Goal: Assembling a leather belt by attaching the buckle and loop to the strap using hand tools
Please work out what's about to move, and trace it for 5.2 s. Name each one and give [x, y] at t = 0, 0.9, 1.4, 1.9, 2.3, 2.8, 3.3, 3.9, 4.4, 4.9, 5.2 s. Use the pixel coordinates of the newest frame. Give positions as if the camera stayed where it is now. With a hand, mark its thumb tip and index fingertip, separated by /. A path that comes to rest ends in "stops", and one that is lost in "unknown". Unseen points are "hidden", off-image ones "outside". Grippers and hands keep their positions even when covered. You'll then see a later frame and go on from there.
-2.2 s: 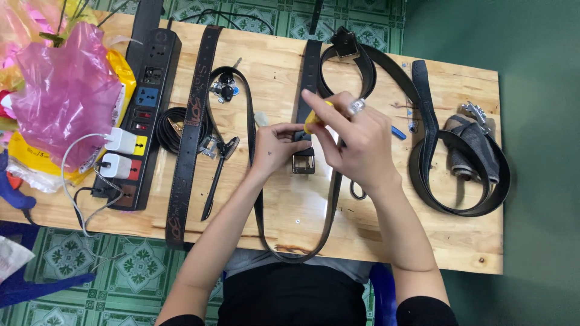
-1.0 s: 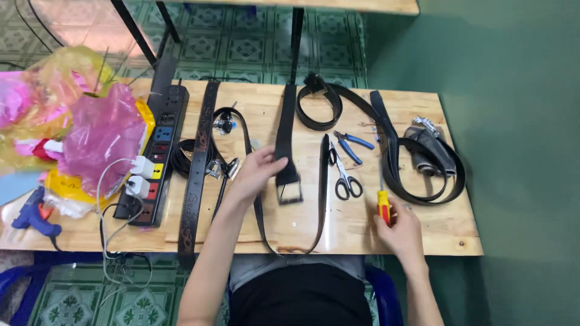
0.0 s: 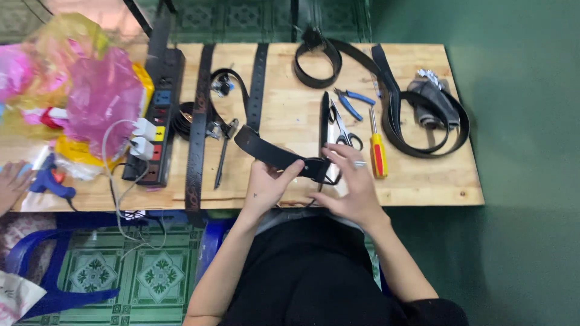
black leather belt with punched holes and silver pin buckle: [252, 131] [243, 120] [235, 108] [234, 104] [236, 106] [241, 102] [244, 99] stops
left hand: [302, 164]/[295, 153] [308, 177]/[310, 153] [307, 106]/[310, 93] [304, 105]/[304, 96] [298, 102]/[301, 99] [308, 106]/[307, 106] [308, 105]/[312, 99] [310, 111]/[316, 104] [311, 109]/[317, 92] [310, 111]/[315, 90] [308, 108]/[310, 91]
right hand: [307, 194]/[324, 150] [308, 171]/[313, 149] [305, 107]/[310, 90] [317, 96]/[321, 90] [313, 100]/[316, 91] [322, 100]/[326, 91] [326, 92]/[327, 88] [321, 93]/[325, 85] stops

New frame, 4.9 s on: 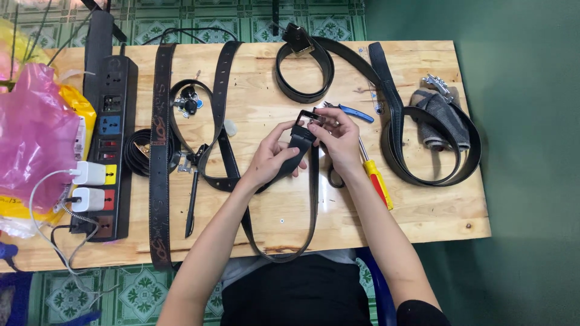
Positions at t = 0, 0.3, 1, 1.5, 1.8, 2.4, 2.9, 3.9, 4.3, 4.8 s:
black leather belt with punched holes and silver pin buckle: [217, 132] [217, 133] [217, 132] [217, 131] [213, 131] [214, 131] [214, 132] [212, 134] [210, 133] [203, 139]
left hand: [298, 151]/[303, 123] [295, 147]/[297, 123] [294, 142]/[298, 133] [306, 146]/[308, 135] [301, 143]/[296, 135] [308, 145]/[290, 119] [313, 147]/[293, 120] [304, 147]/[292, 128] [305, 148]/[294, 129] [298, 148]/[282, 127]
right hand: [310, 125]/[317, 109] [310, 128]/[315, 110] [313, 126]/[314, 121] [313, 129]/[319, 108] [316, 138]/[309, 120] [316, 121]/[313, 123] [310, 129]/[309, 138] [326, 118]/[325, 130] [339, 115]/[335, 121] [312, 129]/[314, 111]

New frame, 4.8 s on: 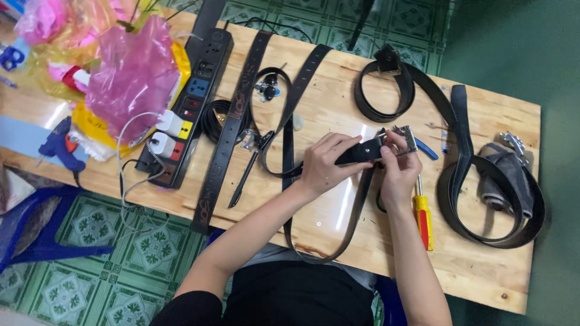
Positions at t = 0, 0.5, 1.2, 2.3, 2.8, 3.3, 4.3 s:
black leather belt with punched holes and silver pin buckle: [281, 125] [281, 127] [284, 125] [293, 120] stops
left hand: [369, 162]/[362, 138] [368, 162]/[362, 137] [373, 161]/[363, 148] [359, 144]/[357, 130] [366, 152]/[364, 140] [364, 157]/[366, 147] [362, 158]/[364, 150]
right hand: [382, 148]/[390, 133] [370, 149]/[387, 131] [380, 148]/[390, 131] [371, 149]/[374, 143] [393, 144]/[399, 136] [383, 149]/[380, 146] [379, 152]/[375, 152]

